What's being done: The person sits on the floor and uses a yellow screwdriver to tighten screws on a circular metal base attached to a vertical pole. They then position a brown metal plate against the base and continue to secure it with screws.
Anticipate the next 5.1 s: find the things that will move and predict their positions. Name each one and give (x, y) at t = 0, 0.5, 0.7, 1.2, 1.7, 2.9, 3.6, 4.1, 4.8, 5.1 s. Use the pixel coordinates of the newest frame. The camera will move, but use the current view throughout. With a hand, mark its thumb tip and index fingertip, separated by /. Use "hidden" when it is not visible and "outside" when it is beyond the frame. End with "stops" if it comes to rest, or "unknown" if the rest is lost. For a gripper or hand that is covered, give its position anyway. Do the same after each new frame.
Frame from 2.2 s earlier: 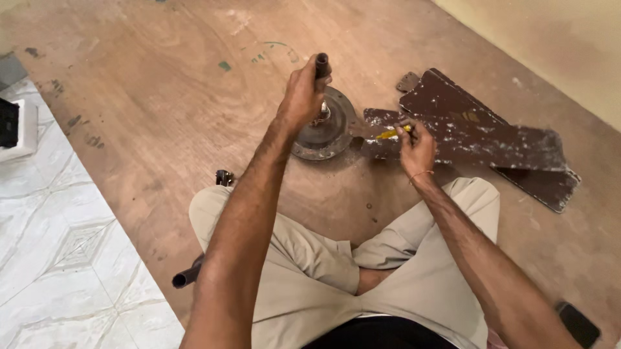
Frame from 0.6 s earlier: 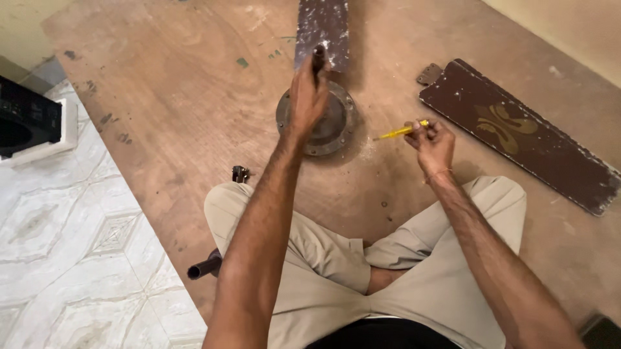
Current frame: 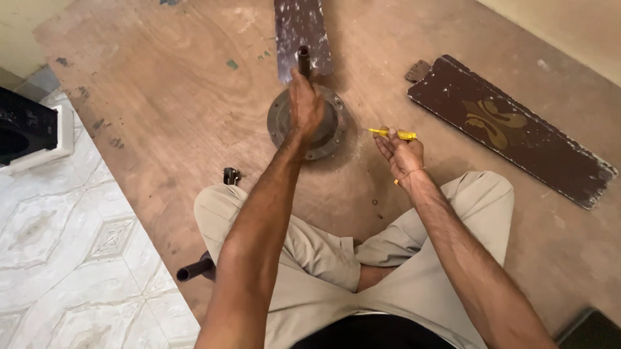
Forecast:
yellow screwdriver: (391, 134) (390, 133) (386, 129) (376, 125) (352, 116) (343, 115) (345, 114) (347, 113) stops
left hand: (311, 83)/(303, 65) (316, 86)/(307, 73) (313, 106)/(303, 95) (314, 113)/(304, 98) (314, 114)/(305, 95) (339, 147)/(304, 105) (337, 144)/(307, 107) stops
right hand: (392, 130)/(387, 130) (390, 130)/(388, 129) (387, 124)/(384, 126) (373, 118)/(376, 121) (351, 119)/(350, 116) (350, 111)/(339, 98) (347, 107)/(341, 98) (349, 104)/(347, 97) (350, 106)/(350, 98) (355, 106)/(349, 97)

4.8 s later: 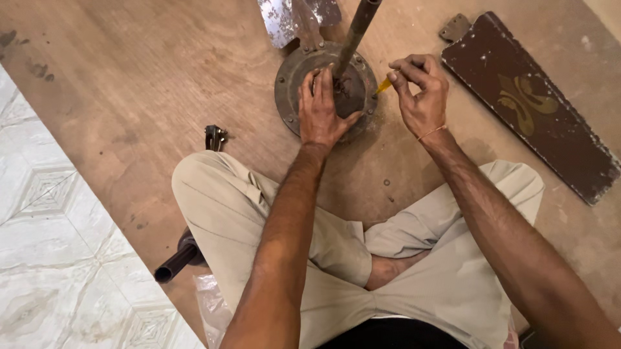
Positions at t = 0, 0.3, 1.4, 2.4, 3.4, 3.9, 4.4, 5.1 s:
right hand: (390, 74)/(392, 64) (396, 75)/(393, 62) (390, 78)/(398, 62) (394, 76)/(392, 58) (389, 72)/(391, 57) (408, 65)/(393, 51) (372, 96)/(379, 91) (381, 98)/(370, 88)

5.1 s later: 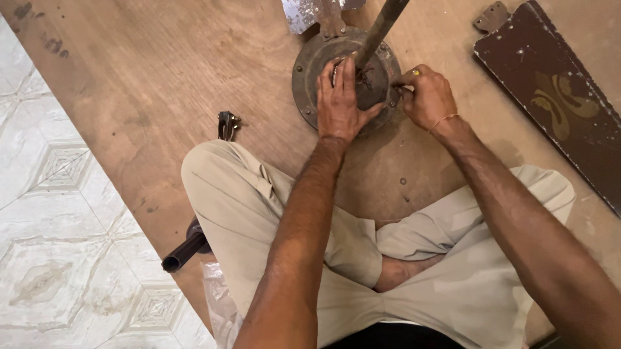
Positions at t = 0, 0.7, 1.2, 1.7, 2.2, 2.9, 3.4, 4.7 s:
yellow screwdriver: (415, 75) (420, 71) hidden hidden hidden hidden (409, 74) (420, 102)
small metal screw: (395, 86) (396, 83) (396, 82) (397, 82) (400, 81) (398, 82) (398, 84) (390, 64)
right hand: (405, 90)/(394, 79) (399, 86)/(401, 75) (398, 86)/(400, 77) (396, 84)/(404, 76) (403, 87)/(399, 74) (403, 91)/(398, 77) (411, 89)/(394, 85) (394, 74)/(393, 66)

